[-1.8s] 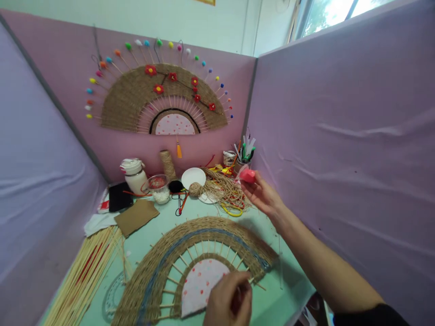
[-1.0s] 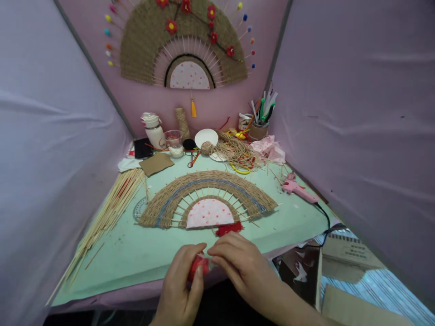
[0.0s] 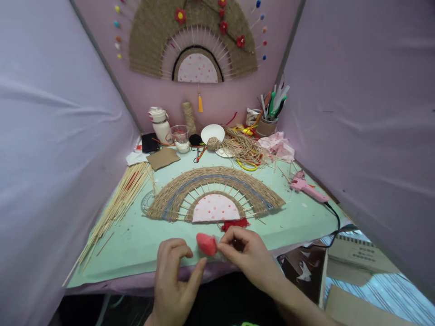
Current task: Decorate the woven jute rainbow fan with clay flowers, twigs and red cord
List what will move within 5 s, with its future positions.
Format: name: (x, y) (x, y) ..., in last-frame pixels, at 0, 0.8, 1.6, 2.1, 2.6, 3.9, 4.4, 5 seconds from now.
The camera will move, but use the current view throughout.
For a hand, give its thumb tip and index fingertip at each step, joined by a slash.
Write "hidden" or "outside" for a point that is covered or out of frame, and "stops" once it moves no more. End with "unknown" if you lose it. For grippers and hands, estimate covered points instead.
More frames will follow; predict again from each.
pink-red clay in clear plastic bag: (207, 244) (201, 242) (203, 254) (176, 203) (180, 204) hidden (183, 195) (183, 194)
left hand: (202, 257)/(197, 258) (206, 258)/(205, 277) (216, 268)/(201, 236) (186, 203)/(183, 201) (189, 205)/(185, 202) unknown
right hand: (216, 246)/(220, 253) (207, 248)/(211, 256) (212, 248)/(216, 259) (245, 199)/(246, 181) (243, 202)/(246, 185) (231, 196)/(234, 178) (230, 198)/(233, 181) (265, 215)/(269, 224)

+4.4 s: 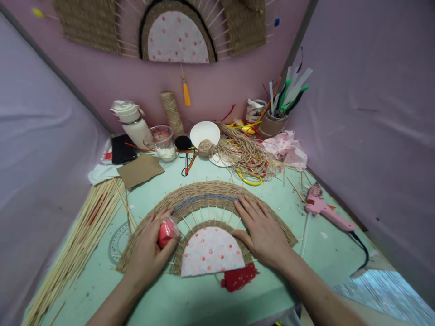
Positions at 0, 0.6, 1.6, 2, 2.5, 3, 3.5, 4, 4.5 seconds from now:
pink-red clay in clear plastic bag: (167, 232) (165, 238) (166, 231) (165, 233) (162, 239) (211, 227) (207, 225) (208, 222) (206, 222)
red tassel: (240, 277) (240, 277) (240, 277) (234, 280) (238, 323) (247, 293) stops
left hand: (175, 232)/(174, 211) (174, 240)/(173, 221) (176, 232)/(174, 212) (175, 234)/(174, 215) (173, 240)/(172, 225) (212, 232)/(216, 205) (215, 233)/(211, 207) (205, 225)/(212, 211) (206, 224)/(212, 208)
right hand: (231, 230)/(234, 202) (281, 265)/(287, 276) (233, 242)/(233, 206) (234, 284)/(229, 263) (230, 308)/(224, 292) (224, 223)/(222, 230) (216, 218)/(218, 229) (222, 216)/(219, 220) (218, 221)/(209, 215)

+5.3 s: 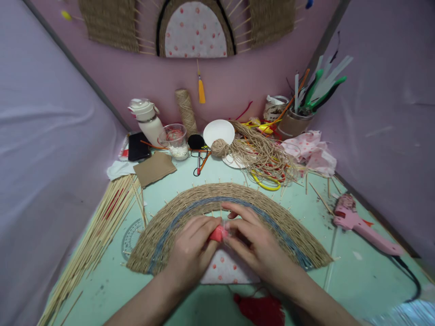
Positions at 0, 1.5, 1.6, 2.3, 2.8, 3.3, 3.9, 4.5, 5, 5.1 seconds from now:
pink-red clay in clear plastic bag: (218, 234) (216, 227) (216, 227) (219, 227) (218, 227) (217, 226) (217, 225) (222, 222) stops
small piece of pink-red clay: hidden (264, 212) (268, 214) (242, 222) (234, 222) (233, 221) (237, 216) stops
left hand: (217, 234)/(224, 224) (218, 231)/(220, 215) (218, 231)/(221, 216) (221, 232)/(220, 220) (220, 232)/(220, 220) (220, 231)/(219, 220) (217, 229)/(217, 214) (237, 227)/(231, 206) (235, 217)/(236, 218) (233, 216)/(235, 218)
right hand: (228, 234)/(224, 236) (271, 215)/(269, 210) (275, 217)/(274, 213) (242, 225)/(242, 223) (236, 224)/(230, 224) (239, 221)/(232, 222) (242, 216)/(236, 214) (238, 215)/(233, 215) (240, 214)/(237, 217) (238, 215)/(237, 210)

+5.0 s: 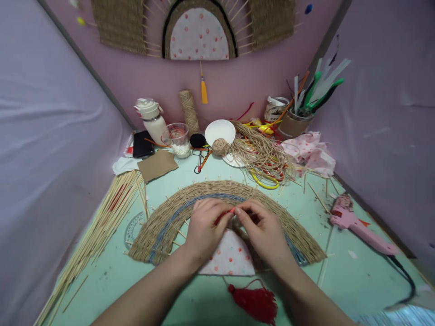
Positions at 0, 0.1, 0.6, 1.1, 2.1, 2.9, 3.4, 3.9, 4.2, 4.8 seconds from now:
pink-red clay in clear plastic bag: (223, 217) (222, 218) hidden hidden (227, 218) (229, 221) hidden hidden hidden (207, 211)
small piece of pink-red clay: (233, 210) (232, 211) (231, 212) (232, 213) (250, 206) (244, 204) (228, 225) hidden hidden hidden
left hand: (232, 212)/(233, 213) (230, 210)/(232, 212) (228, 211)/(230, 213) (233, 214)/(235, 212) (231, 214)/(230, 214) (231, 212)/(235, 209) (203, 189)/(230, 188) (188, 193)/(219, 187) (187, 194)/(218, 189) (189, 193)/(222, 188)
right hand: (237, 208)/(234, 211) (235, 209)/(235, 205) (234, 212)/(230, 214) (237, 211)/(230, 212) (247, 208)/(250, 206) (247, 207)/(240, 201) (231, 223)/(224, 219) (201, 279)/(206, 221) (203, 276)/(208, 218) (207, 279)/(208, 217)

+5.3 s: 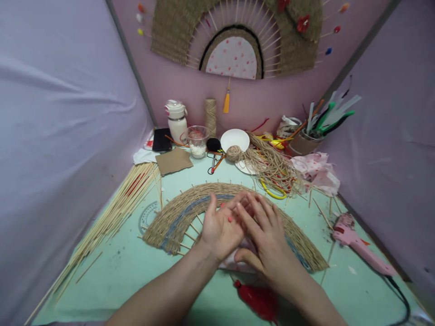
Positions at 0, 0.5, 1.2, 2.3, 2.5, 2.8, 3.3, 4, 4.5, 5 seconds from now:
small piece of pink-red clay: (230, 218) hidden hidden (225, 222) (225, 217) (228, 216) (230, 218) (235, 220) (248, 173) (231, 184)
left hand: (215, 191)/(245, 192) (213, 191)/(246, 191) (214, 189)/(248, 191) (211, 188)/(242, 187) (211, 188)/(242, 188) (210, 188)/(242, 187) (214, 187)/(241, 188) (215, 189)/(244, 188) (257, 234)/(295, 248) (260, 244)/(303, 258)
right hand: (229, 256)/(234, 204) (225, 267)/(227, 215) (224, 259)/(228, 210) (231, 267)/(229, 211) (223, 267)/(223, 213) (222, 271)/(224, 214) (221, 270)/(225, 214) (240, 221)/(232, 219) (248, 174)/(247, 176) (232, 185)/(231, 187)

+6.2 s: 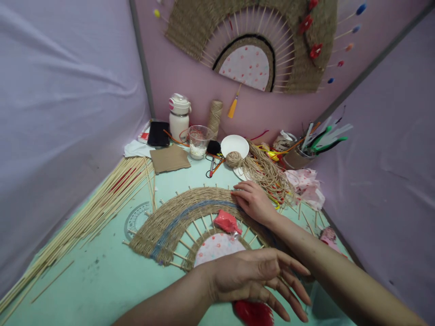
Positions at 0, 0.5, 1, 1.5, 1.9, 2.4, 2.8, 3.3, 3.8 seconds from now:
left hand: (281, 269)/(309, 276) (280, 269)/(308, 276) (280, 267)/(305, 274) (281, 263)/(300, 268) (280, 262)/(300, 268) (280, 262)/(299, 268) (281, 263)/(300, 268) (280, 287)/(274, 265) (235, 228)/(239, 215)
right hand: (236, 195)/(230, 195) (235, 196)/(230, 196) (234, 194)/(231, 197) (233, 191)/(233, 195) (233, 191)/(233, 188) (236, 191)/(232, 187) (237, 192)/(233, 191) (285, 199)/(285, 194) (256, 221)/(253, 219)

